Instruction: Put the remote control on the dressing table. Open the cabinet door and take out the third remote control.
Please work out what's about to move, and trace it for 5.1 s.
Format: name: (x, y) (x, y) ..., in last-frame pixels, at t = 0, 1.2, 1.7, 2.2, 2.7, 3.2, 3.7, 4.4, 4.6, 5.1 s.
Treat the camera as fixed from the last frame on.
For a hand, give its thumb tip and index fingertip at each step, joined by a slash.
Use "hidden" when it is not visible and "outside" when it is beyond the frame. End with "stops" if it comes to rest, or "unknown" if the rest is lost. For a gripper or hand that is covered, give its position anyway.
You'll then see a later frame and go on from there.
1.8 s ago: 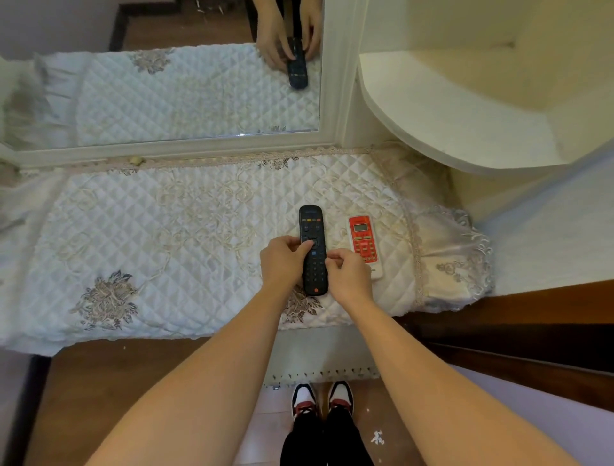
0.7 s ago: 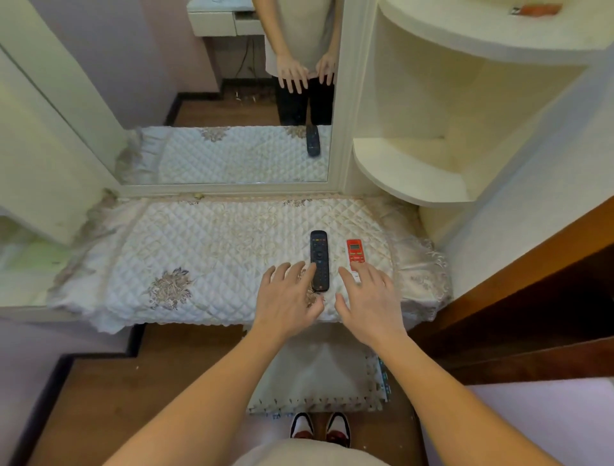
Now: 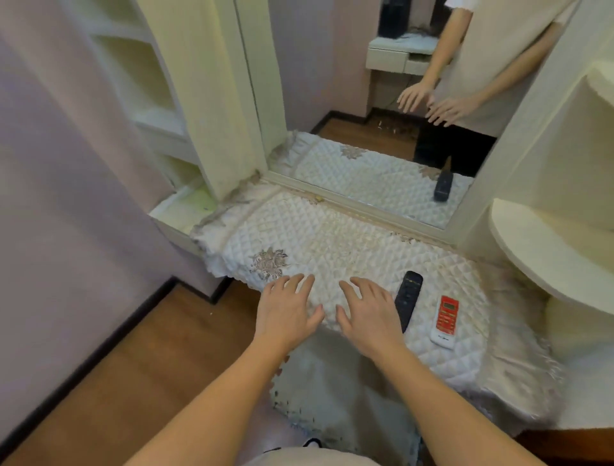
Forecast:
left hand: (320, 305)/(307, 281) outside outside outside unknown
right hand: (340, 308)/(346, 292) outside outside outside outside unknown

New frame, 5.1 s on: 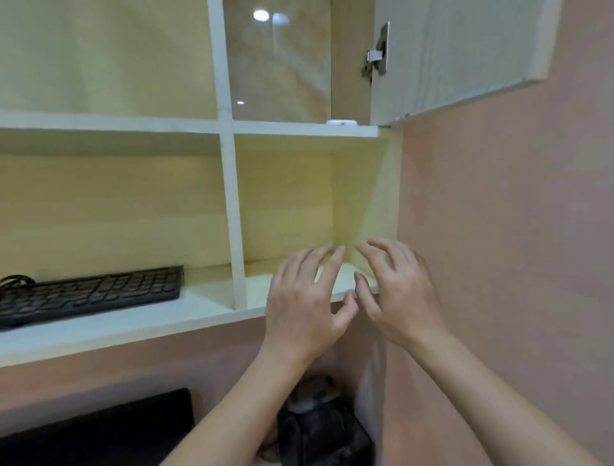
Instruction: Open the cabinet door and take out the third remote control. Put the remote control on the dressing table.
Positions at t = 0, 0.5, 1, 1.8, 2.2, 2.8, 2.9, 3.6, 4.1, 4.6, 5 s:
white remote control with red keypad: (342, 122) (342, 122) (335, 120) (324, 116) (340, 175) (368, 388) (359, 413) outside outside hidden hidden
left hand: (346, 289)/(336, 252) (305, 166)/(298, 124) (295, 139)/(285, 93) (294, 134)/(289, 101) (314, 161)/(340, 169) (365, 377)/(366, 371) (356, 403)/(357, 396) outside outside unknown
right hand: (362, 277)/(364, 250) (351, 146)/(351, 116) (295, 102)/(304, 103) (324, 121)/(326, 104) (368, 185)/(364, 165) (382, 386)/(374, 369) (372, 411)/(363, 399) outside outside unknown

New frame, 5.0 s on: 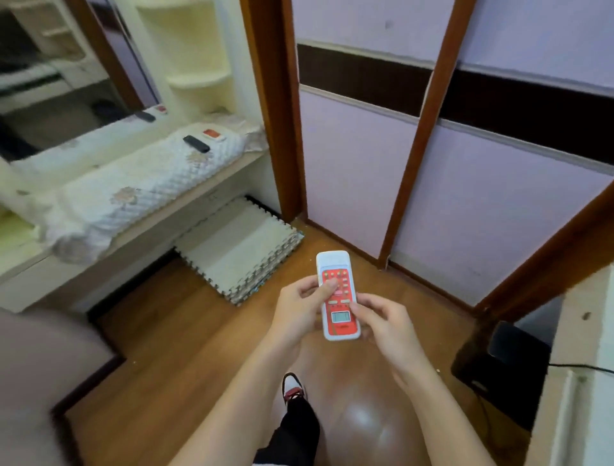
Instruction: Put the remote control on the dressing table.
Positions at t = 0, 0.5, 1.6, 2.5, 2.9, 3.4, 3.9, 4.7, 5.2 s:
white remote control with red keypad: (338, 295) (239, 198) (207, 122) (168, 137) (170, 144) (177, 156) stops
left hand: (337, 283)/(340, 282) (236, 189)/(241, 191) (203, 115)/(207, 119) (163, 135)/(165, 137) (165, 142)/(167, 144) (173, 155)/(172, 158) (171, 152)/(167, 159) (180, 131)/(169, 130) (145, 147)/(129, 148)
right hand: (351, 306)/(341, 301) (248, 201)/(241, 198) (213, 119)/(208, 121) (173, 133)/(168, 134) (175, 140)/(172, 143) (181, 153)/(180, 156) (183, 151)/(183, 153) (190, 126)/(189, 123) (153, 145)/(149, 145)

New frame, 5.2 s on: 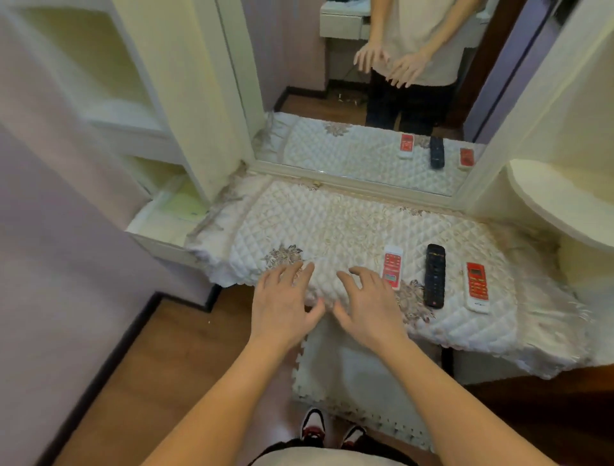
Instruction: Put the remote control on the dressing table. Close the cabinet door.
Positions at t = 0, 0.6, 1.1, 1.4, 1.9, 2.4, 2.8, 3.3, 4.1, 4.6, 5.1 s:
left hand: (319, 297)/(307, 268) (187, 409)/(156, 392) outside outside unknown
right hand: (335, 302)/(342, 279) (230, 375)/(217, 349) outside outside unknown

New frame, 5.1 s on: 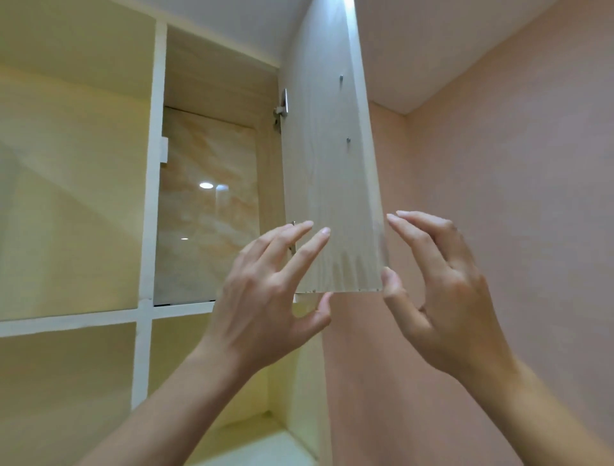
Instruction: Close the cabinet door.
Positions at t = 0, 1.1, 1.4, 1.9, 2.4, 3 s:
white cabinet door with metal handle: (332, 159) (252, 182) (245, 181) (241, 183) (235, 207) (232, 189)
left hand: (325, 293)/(321, 233) (224, 296)/(213, 221) (198, 294)/(189, 230) (211, 276)/(210, 221) (201, 275)/(194, 231) (215, 328)/(203, 278)
right hand: (391, 269)/(393, 221) (241, 275)/(238, 230) (221, 280)/(227, 229) (229, 265)/(234, 225) (211, 270)/(222, 236) (227, 294)/(232, 260)

